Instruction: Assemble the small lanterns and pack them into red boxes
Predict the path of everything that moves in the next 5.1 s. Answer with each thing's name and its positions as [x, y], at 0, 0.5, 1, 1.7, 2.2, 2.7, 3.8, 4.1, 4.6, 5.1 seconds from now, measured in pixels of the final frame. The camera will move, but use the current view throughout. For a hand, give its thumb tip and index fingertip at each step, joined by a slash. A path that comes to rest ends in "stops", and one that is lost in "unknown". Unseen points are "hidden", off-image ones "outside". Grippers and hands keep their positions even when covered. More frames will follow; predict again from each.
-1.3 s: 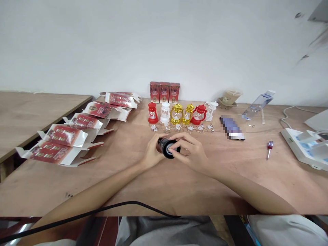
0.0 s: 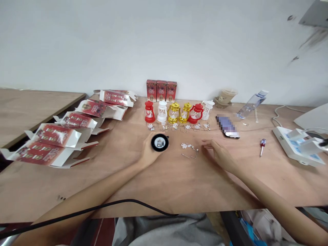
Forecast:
silver button battery: [197, 150] [197, 151] [161, 145] [161, 144] [160, 144] [160, 144] hidden hidden hidden [160, 140]
silver button battery: [193, 148] [193, 148] [193, 148] [193, 148] [192, 148] [188, 140] [161, 144] [161, 145] [164, 146] [162, 141]
right hand: [209, 148]/[202, 146] [197, 149]/[198, 151] [170, 145]/[163, 150] [192, 137]/[192, 142] [194, 148]/[193, 151] [189, 142]/[187, 142] [167, 145]/[161, 148] [166, 145]/[161, 148] [162, 147]/[163, 136] [186, 145]/[181, 142]

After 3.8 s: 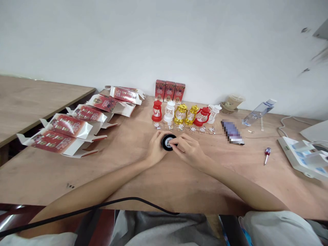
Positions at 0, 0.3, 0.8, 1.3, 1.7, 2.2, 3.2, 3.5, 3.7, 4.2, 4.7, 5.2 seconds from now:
white battery cover: [189, 147] [189, 147] [189, 147] [189, 147] [188, 146] [180, 141] [172, 140] [172, 141] [172, 142] [170, 140] stops
right hand: [175, 144]/[170, 146] [174, 144]/[169, 147] [169, 146]/[171, 135] [192, 146]/[187, 143] [187, 148]/[186, 147] [178, 139]/[182, 139] [173, 138]/[174, 140] [173, 138]/[174, 141] [172, 139]/[175, 141] [172, 139]/[174, 140] [175, 140]/[172, 142] [183, 134]/[180, 138]

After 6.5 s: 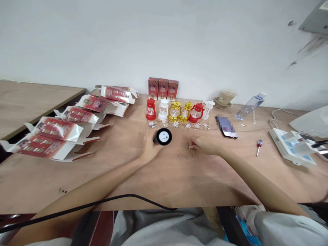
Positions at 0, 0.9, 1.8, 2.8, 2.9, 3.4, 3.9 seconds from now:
small white plastic tab: [190, 145] [169, 136] [165, 138] [164, 139] [165, 138] [165, 140] [165, 141]
right hand: [191, 146]/[192, 149] [169, 137]/[170, 137] [167, 139]/[166, 140] [165, 140]/[165, 141] [166, 139]/[166, 139] [166, 141]/[167, 143] [165, 142]/[167, 143]

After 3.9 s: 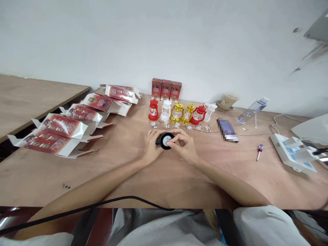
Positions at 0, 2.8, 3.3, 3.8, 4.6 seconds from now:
wire lantern handle: [182, 159] [182, 159] [182, 159] [182, 159] [182, 146]

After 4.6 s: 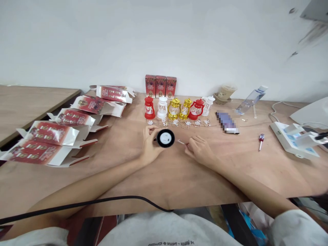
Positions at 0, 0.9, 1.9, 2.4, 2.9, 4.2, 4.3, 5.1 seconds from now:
black mini lantern: [165, 138] [167, 136] [166, 135] [168, 137] [168, 139] [171, 140] [171, 140] [172, 137]
wire lantern handle: [182, 143] [184, 136] [183, 137] [183, 138] [183, 139] [185, 138] [185, 138] [188, 135]
left hand: [170, 142]/[165, 132] [164, 129]/[158, 130] [163, 126]/[164, 129] [168, 129]/[165, 133] [167, 132]/[162, 135] [171, 137]/[163, 136] [170, 137]/[163, 136] [174, 142]/[164, 136]
right hand: [187, 145]/[188, 149] [187, 131]/[188, 136] [185, 131]/[188, 135] [185, 132]/[187, 138] [184, 132]/[186, 139] [186, 133]/[187, 138] [186, 133]/[186, 138] [193, 125]/[195, 129]

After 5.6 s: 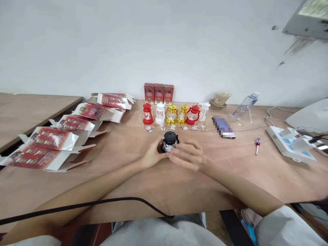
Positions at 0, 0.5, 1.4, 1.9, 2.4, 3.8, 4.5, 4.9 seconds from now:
black mini lantern: [169, 143] [172, 144] [186, 136] stops
red cardboard lantern box: [51, 138] [51, 138] [51, 138] [75, 138] [89, 127] [166, 130] [163, 135] [163, 132]
left hand: [174, 154]/[170, 142] [174, 155]/[173, 144] [57, 133]/[64, 126] [75, 136]/[78, 126] [72, 126]/[95, 119] [156, 144]/[151, 135] [159, 137]/[171, 119] [161, 143]/[171, 126]
right hand: [172, 156]/[169, 156] [168, 152]/[172, 127] [184, 143]/[196, 130] [181, 152]/[185, 147] [177, 159]/[181, 148] [172, 144]/[185, 135] [173, 135]/[168, 123] [176, 136]/[176, 139]

